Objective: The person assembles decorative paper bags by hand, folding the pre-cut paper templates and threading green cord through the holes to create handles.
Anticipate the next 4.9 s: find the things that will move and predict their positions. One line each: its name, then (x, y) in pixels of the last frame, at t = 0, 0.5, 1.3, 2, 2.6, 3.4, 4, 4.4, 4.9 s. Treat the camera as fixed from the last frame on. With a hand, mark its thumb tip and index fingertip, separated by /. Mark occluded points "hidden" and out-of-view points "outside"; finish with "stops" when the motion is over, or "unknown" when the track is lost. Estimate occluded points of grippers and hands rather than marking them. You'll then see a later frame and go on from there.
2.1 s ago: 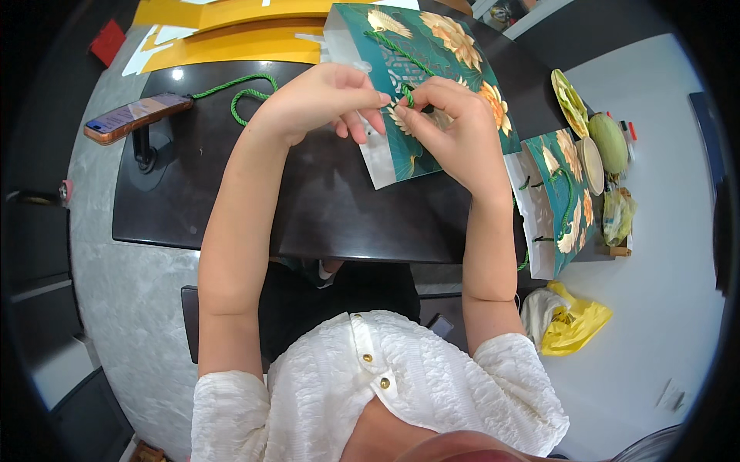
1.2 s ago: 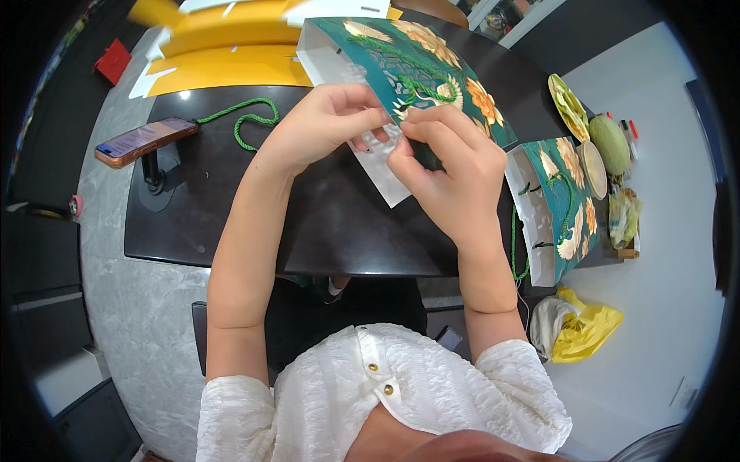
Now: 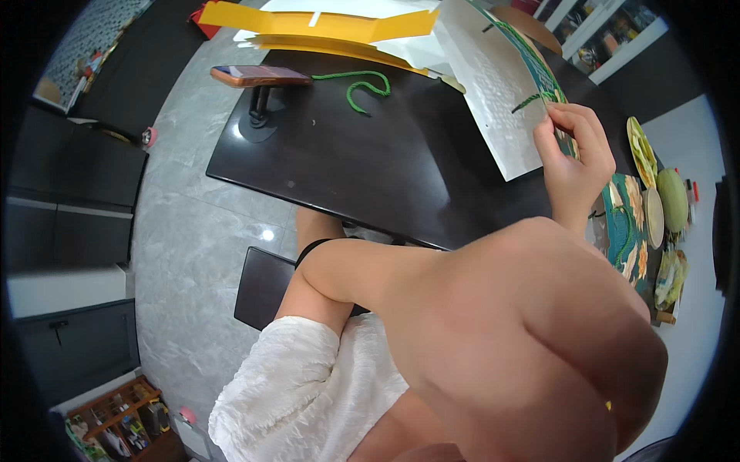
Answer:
teal crane-print paper bag: (509, 81) (601, 88) (500, 134) (488, 137) (488, 137) (466, 142) (455, 133) stops
green cord handle: (532, 60) (641, 122) (584, 169) (526, 209) hidden hidden hidden hidden hidden
green cord handle: (382, 81) (382, 81) (382, 81) (375, 79) (443, 234) (498, 183) (486, 182) (479, 181) (469, 179)
left hand: (568, 389)/(582, 381) (550, 443)/(573, 423) (523, 445)/(536, 421) (344, 117)/(340, 113) (430, 243)/(432, 236) (435, 185)/(446, 194) (429, 187)/(437, 186) (433, 191)/(443, 192) (430, 200)/(441, 198)
right hand: (547, 117)/(552, 112) (650, 153)/(652, 152) (516, 211)/(523, 201) (426, 221)/(421, 213) (491, 209)/(483, 201) (483, 190)/(483, 179) (453, 197)/(454, 187) (450, 200)/(453, 189) (447, 193)/(454, 184)

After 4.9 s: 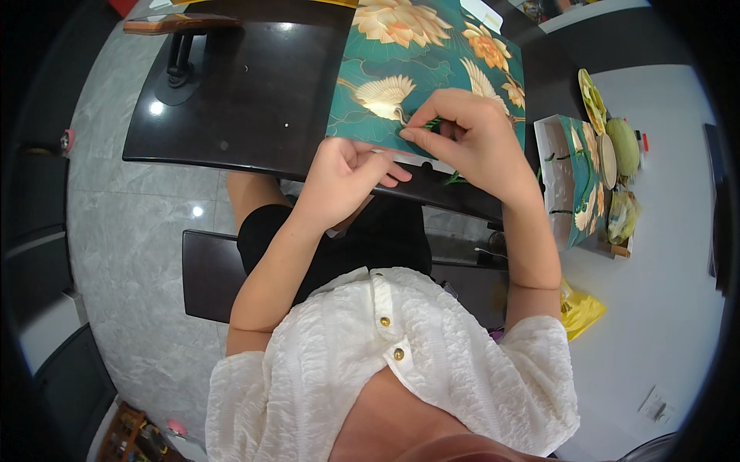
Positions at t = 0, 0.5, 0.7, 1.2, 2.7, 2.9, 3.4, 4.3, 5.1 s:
teal crane-print paper bag: (428, 69) (429, 77) (431, 79) (432, 81) (452, 88) (440, 97) (445, 101) (443, 99) (455, 87)
green cord handle: (435, 124) (430, 133) (418, 128) (432, 150) (487, 127) (463, 119) (466, 119) (461, 112) (477, 96)
left hand: (392, 148)/(401, 146) (389, 146)/(397, 150) (390, 141)/(398, 145) (377, 129)/(388, 141) (389, 114)/(375, 101) (402, 140)/(402, 146) (416, 153)/(411, 166) (403, 152)/(409, 166) (429, 157)/(431, 154)
right hand: (413, 139)/(421, 129) (409, 154)/(420, 132) (410, 155)/(423, 144) (410, 170)/(422, 149) (542, 154)/(541, 145) (494, 138)/(497, 135) (447, 158)/(459, 157) (430, 170)/(445, 137) (478, 176)/(492, 170)

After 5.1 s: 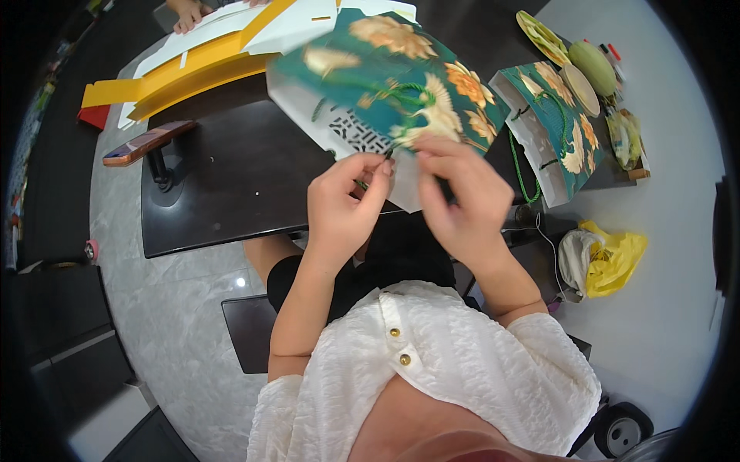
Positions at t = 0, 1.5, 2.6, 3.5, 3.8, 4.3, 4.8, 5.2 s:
teal crane-print paper bag: (391, 95) (560, 94) stops
green cord handle: (405, 95) (569, 73) (575, 84) stops
stack of teal box templates: (372, 12) (372, 12) (412, 25) (432, 20) (432, 20) (434, 21) (451, 15) (449, 23)
pale yellow lotus box template: hidden (327, 18) (327, 18) (327, 18) (327, 18) outside outside (382, 14)
left hand: (385, 170)/(388, 166) (296, 167)/(299, 157) (304, 169)/(304, 165) stops
right hand: (424, 169)/(430, 160) (510, 77)/(515, 68) (376, 65)/(373, 43) (402, 61)/(417, 60) (389, 69)/(410, 70) (380, 40)/(386, 40) (435, 3)/outside (409, 42)/(411, 38)

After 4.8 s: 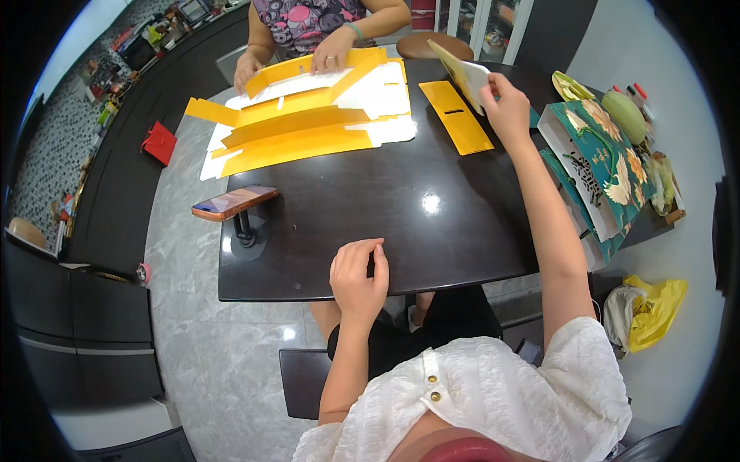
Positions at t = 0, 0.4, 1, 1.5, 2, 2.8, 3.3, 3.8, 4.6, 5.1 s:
stack of teal box templates: (497, 92) (495, 98) (495, 98) (495, 98) (490, 95) (487, 106) (477, 70) (475, 91) (484, 107) (484, 107)
pale yellow lotus box template: (460, 76) (440, 101) (441, 103) (437, 101) (443, 99) (433, 98) (438, 86) (412, 68) (391, 141) (407, 164)
left hand: (377, 249)/(379, 245) (376, 249)/(377, 246) (427, 202)/(426, 185) (450, 134)/(447, 114) (457, 123)/(454, 120) (454, 121)/(448, 110) (447, 110)/(440, 105) (367, 43)/(358, 49) (310, 112)/(330, 100) (393, 167)/(399, 155)
right hand: (483, 86)/(485, 81) (463, 124)/(464, 120) (453, 150)/(463, 143) (454, 145)/(460, 139) (483, 89)/(507, 85) (466, 121)/(472, 117) (497, 103)/(494, 90) (483, 114)/(477, 102) (425, 125)/(425, 113) (427, 135)/(431, 114)

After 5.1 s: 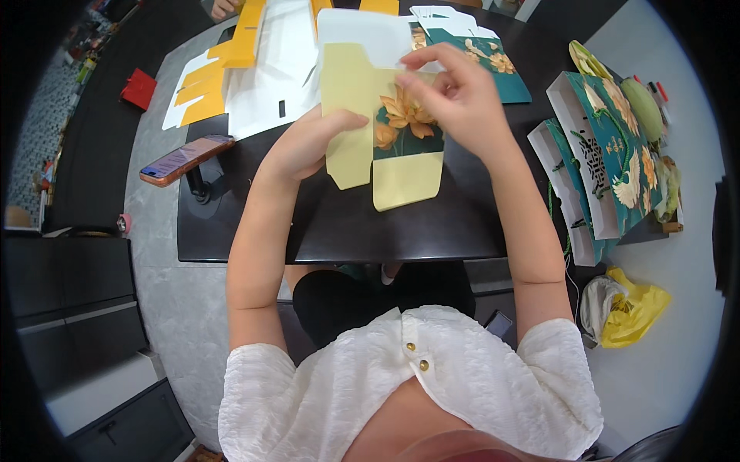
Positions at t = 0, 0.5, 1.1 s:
pale yellow lotus box template: (379, 113) (391, 146) (396, 125)
left hand: (362, 115)/(373, 101) (383, 114)/(395, 108) (360, 104)/(419, 96)
right hand: (407, 81)/(416, 56) (384, 111)/(413, 115) (396, 98)/(393, 95)

